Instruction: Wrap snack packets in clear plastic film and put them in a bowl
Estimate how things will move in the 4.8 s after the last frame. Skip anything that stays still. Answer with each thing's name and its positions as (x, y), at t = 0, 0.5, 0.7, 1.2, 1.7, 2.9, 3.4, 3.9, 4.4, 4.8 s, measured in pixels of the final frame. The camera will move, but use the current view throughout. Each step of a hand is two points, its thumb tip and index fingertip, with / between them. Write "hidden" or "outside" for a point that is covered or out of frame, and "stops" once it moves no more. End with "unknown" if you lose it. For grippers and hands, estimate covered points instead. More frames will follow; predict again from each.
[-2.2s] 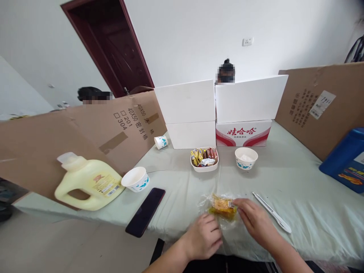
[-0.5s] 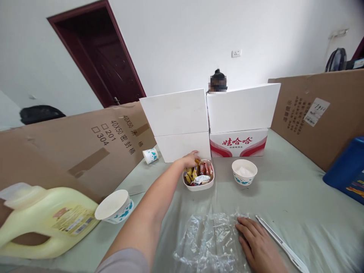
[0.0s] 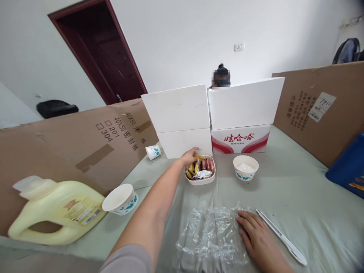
clear plastic film: (212, 235) (222, 241) (215, 229) (217, 237) (220, 251) (219, 232) (216, 231) (214, 230) (218, 222) (217, 221)
left hand: (196, 157)/(199, 149) (219, 236)/(225, 222) (201, 219)/(201, 204) outside/(188, 262) (183, 251)/(183, 256) (186, 220)/(185, 210) (187, 210)/(185, 200) (192, 210)/(188, 209) (187, 204)/(186, 195) (184, 209)/(185, 205)
right hand: (241, 230)/(235, 220) (239, 231)/(236, 221) (243, 233)/(241, 221) (248, 262)/(239, 243) outside/(245, 262) (253, 223)/(251, 214) (242, 206)/(239, 200) (235, 213)/(229, 207) (244, 202)/(242, 198) (248, 205)/(242, 202)

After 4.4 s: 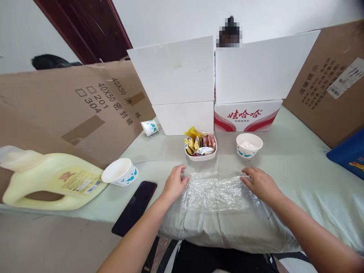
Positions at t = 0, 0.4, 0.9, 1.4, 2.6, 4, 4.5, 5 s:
clear plastic film: (217, 193) (217, 193) (217, 194) (218, 194) (215, 192) (217, 199) (221, 217) (222, 201)
left hand: (187, 178)/(186, 169) (185, 182)/(185, 178) (187, 181)/(185, 179) (183, 179)/(183, 175) (185, 177)/(186, 178) (193, 216)/(193, 190) (183, 227)/(190, 230) (188, 200)/(190, 199)
right hand: (244, 177)/(242, 173) (248, 180)/(241, 176) (241, 179)/(236, 174) (251, 177)/(249, 173) (246, 176)/(243, 173) (249, 224)/(248, 196) (260, 245)/(252, 225) (258, 206)/(256, 209)

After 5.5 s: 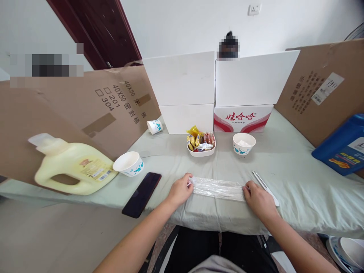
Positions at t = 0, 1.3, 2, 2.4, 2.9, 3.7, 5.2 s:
clear plastic film: (218, 189) (229, 209) (216, 188) (208, 188) (211, 194) (216, 201) (216, 188)
left hand: (189, 185)/(192, 177) (230, 226)/(230, 210) (224, 226)/(220, 190) (225, 224)/(228, 207) (208, 190)/(209, 191) (213, 204)/(218, 197) (200, 189)/(204, 186)
right hand: (246, 187)/(248, 190) (260, 233)/(249, 230) (213, 176)/(210, 172) (210, 178)/(207, 175) (210, 177)/(209, 177) (227, 217)/(219, 212) (221, 188)/(219, 192)

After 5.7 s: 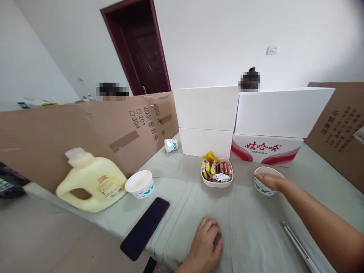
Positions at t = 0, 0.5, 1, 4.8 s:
paper bowl with white contents: (267, 182) (305, 186) (309, 161) (306, 160)
left hand: (218, 243)/(223, 239) (220, 239)/(223, 239) (219, 241)/(223, 240) (224, 167)/(224, 160)
right hand: (254, 174)/(259, 183) (312, 192)/(309, 190) (303, 165)/(311, 162) (189, 220)/(186, 219)

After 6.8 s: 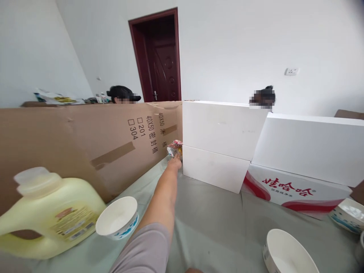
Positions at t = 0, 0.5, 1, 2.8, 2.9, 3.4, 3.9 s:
clear plastic bowl: hidden (172, 165) (177, 194) outside outside outside outside
bunch of colorful snack packets: hidden (170, 157) (176, 181) (209, 266) (210, 267) (188, 266) (156, 254)

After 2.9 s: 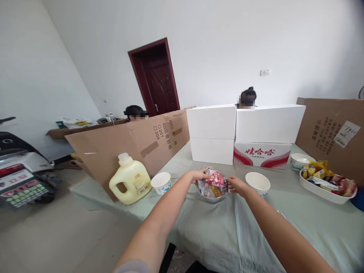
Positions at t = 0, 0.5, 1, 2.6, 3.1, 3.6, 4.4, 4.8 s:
clear plastic bowl: (213, 191) (203, 188) (191, 183) (198, 174) (200, 169) (214, 164) (235, 173) (235, 173)
bunch of colorful snack packets: (213, 182) (202, 179) (188, 179) (193, 178) (192, 180) (192, 181) (191, 181) (195, 181)
left hand: (214, 179)/(210, 169) (200, 176)/(201, 172) (183, 179)/(184, 176) (195, 174)/(194, 168) unknown
right hand: (222, 177)/(222, 179) (211, 173)/(213, 171) unknown

